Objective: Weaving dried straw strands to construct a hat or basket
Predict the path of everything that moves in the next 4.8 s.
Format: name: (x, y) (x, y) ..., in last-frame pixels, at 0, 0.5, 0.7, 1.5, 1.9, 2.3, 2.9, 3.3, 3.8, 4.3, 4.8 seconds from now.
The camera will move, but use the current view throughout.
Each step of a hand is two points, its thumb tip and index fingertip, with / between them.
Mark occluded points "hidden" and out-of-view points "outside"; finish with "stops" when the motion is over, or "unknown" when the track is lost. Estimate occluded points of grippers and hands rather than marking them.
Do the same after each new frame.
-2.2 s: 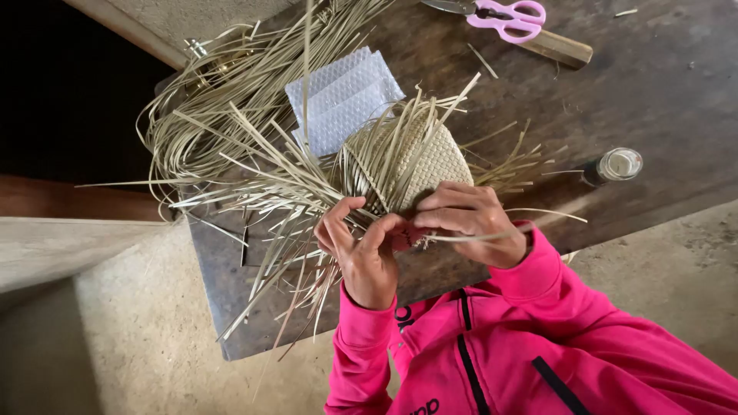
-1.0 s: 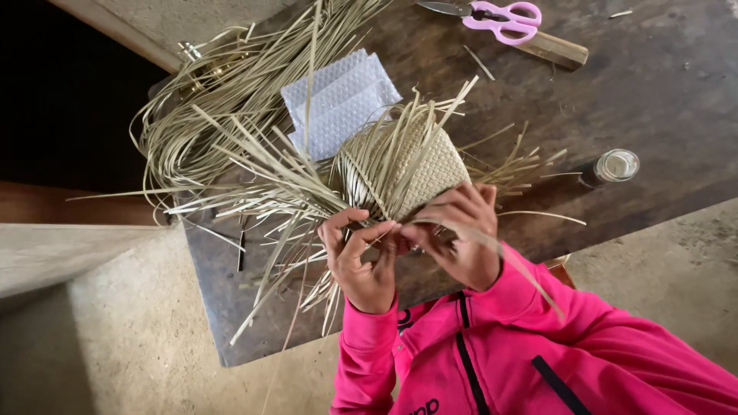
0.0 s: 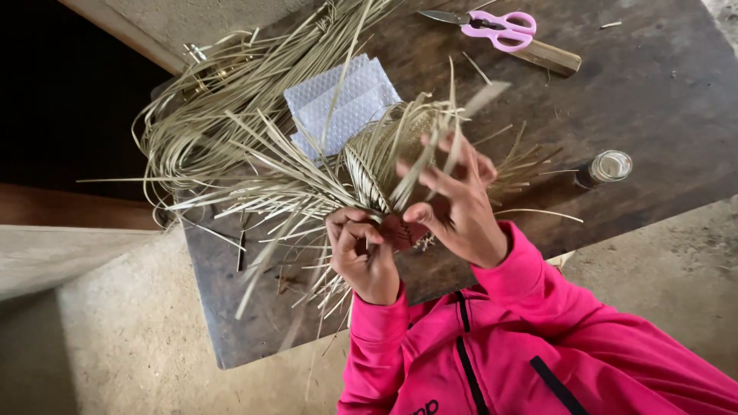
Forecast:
left hand: (389, 216)/(378, 242) (380, 216)/(396, 213) (377, 216)/(395, 216) (396, 216)/(395, 214) (390, 207)/(383, 219) (393, 214)/(372, 232) (383, 212)/(383, 214) (390, 210)/(388, 213) (406, 211)/(397, 215) (396, 203)/(391, 210) (385, 200)/(377, 221)
right hand: (409, 219)/(397, 168) (419, 212)/(409, 208) (422, 200)/(412, 208) (408, 211)/(414, 209) (417, 195)/(424, 197) (391, 210)/(401, 192) (399, 215)/(405, 215) (401, 210)/(397, 214) (416, 225)/(414, 215) (417, 190)/(426, 200) (385, 194)/(414, 188)

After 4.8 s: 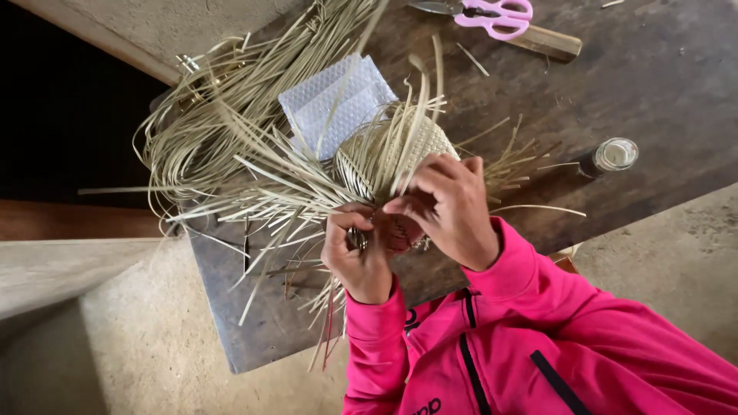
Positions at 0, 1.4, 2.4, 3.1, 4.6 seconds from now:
left hand: (380, 207)/(372, 229) (390, 202)/(386, 211) (378, 203)/(378, 206) (380, 199)/(385, 205) (391, 195)/(365, 185)
right hand: (378, 203)/(408, 195) (416, 195)/(413, 197) (396, 203)/(396, 180) (379, 190)/(382, 200) (410, 179)/(422, 181)

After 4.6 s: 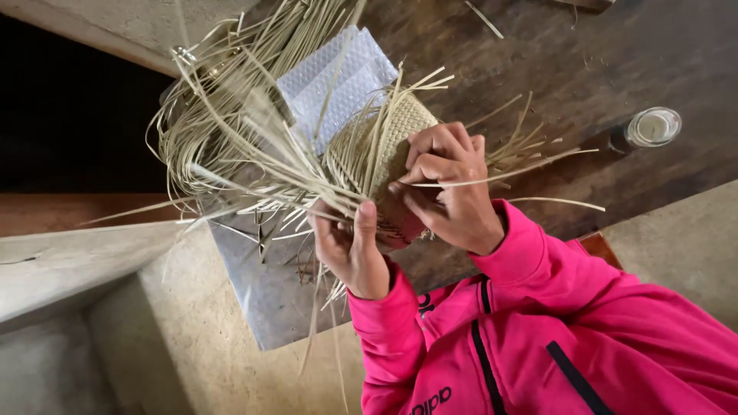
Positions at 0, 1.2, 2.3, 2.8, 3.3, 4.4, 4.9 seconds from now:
partly woven straw basket: (384, 167) (389, 152) (395, 148) (393, 146) (390, 141) (390, 152) (396, 152)
left hand: (374, 202)/(349, 190) (420, 208)/(356, 209) (379, 220)/(372, 228) (360, 244)/(338, 223) (399, 222)/(322, 237) (342, 198)/(320, 178) (391, 224)/(379, 223)
right hand: (392, 184)/(405, 187) (390, 172)/(413, 179) (394, 173)/(414, 179) (394, 169)/(414, 176) (392, 166)/(410, 177) (392, 175)/(406, 170) (395, 174)/(413, 177)

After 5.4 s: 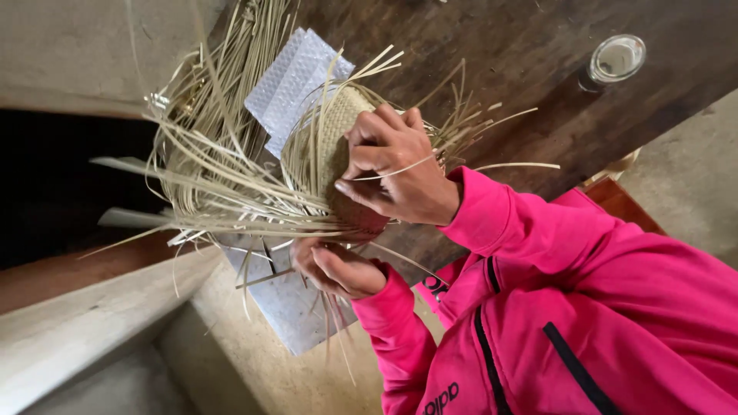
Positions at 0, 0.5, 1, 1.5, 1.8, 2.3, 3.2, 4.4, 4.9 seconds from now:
partly woven straw basket: (340, 159) (361, 155) (345, 155) (320, 182) (324, 185) (348, 159) (356, 162) (328, 182) (350, 162)
left hand: (312, 252)/(315, 237) (388, 220)/(327, 236) (354, 220)/(335, 224) (304, 194)/(315, 228) (265, 185)/(276, 206) (341, 248)/(347, 228) (381, 240)/(349, 241) unknown
right hand: (335, 184)/(351, 182) (349, 179)/(365, 174) (337, 181)/(355, 176) (318, 181)/(333, 175) (317, 161)/(335, 156) (335, 132)/(337, 82) (369, 196)/(343, 113) (336, 197)/(316, 118) (354, 221)/(315, 121)

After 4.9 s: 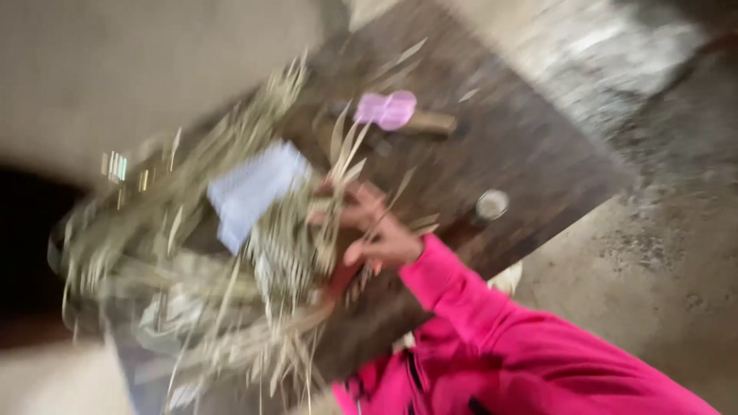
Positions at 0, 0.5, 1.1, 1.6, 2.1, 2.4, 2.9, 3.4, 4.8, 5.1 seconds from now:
partly woven straw basket: (307, 248) (297, 255) (294, 246) (297, 243) (294, 238) (298, 239) (298, 236) (303, 239) (297, 246) (298, 245)
left hand: (533, 181)/(526, 159) (327, 287)/(320, 280) (309, 287)/(303, 298) (287, 294)/(299, 295) (303, 290)/(305, 293) (310, 284)/(309, 278) (309, 280)/(317, 276) (315, 273)/(314, 284) (316, 282)/(317, 286) (322, 280)/(314, 286)
right hand: (336, 265)/(316, 193) (326, 284)/(315, 256) (317, 262)/(321, 262) (319, 292)/(319, 283) (314, 280)/(318, 272) (318, 276)/(318, 277) (328, 266)/(324, 274) (317, 281)/(313, 284) (348, 281)/(336, 282) (323, 297)/(309, 296)

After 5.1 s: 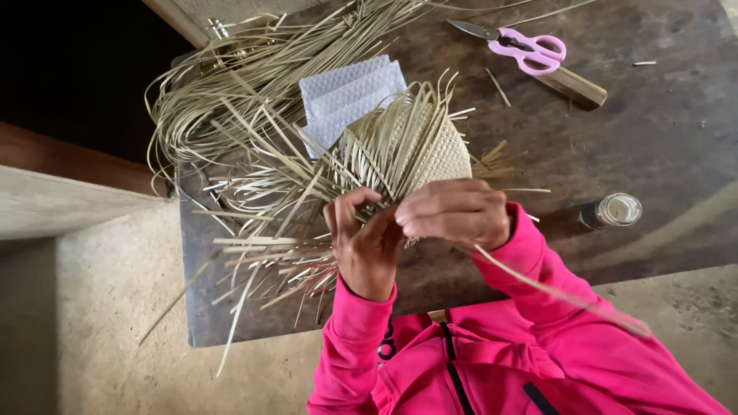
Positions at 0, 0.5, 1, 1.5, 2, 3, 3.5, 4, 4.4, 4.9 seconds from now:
left hand: (409, 214)/(398, 217) (391, 211)/(402, 220) (399, 212)/(397, 218) (400, 214)/(400, 217) (393, 209)/(388, 224) (384, 202)/(394, 211) (388, 208)/(398, 207) (376, 211)/(400, 214) (384, 206)/(395, 215) (404, 206)/(399, 211)
right hand: (421, 236)/(403, 227) (432, 219)/(422, 222) (410, 215)/(400, 216) (408, 225)/(412, 210) (427, 192)/(434, 198) (414, 193)/(423, 177) (428, 208)/(406, 205) (422, 214)/(419, 211) (401, 194)/(398, 206) (405, 227)/(413, 207)

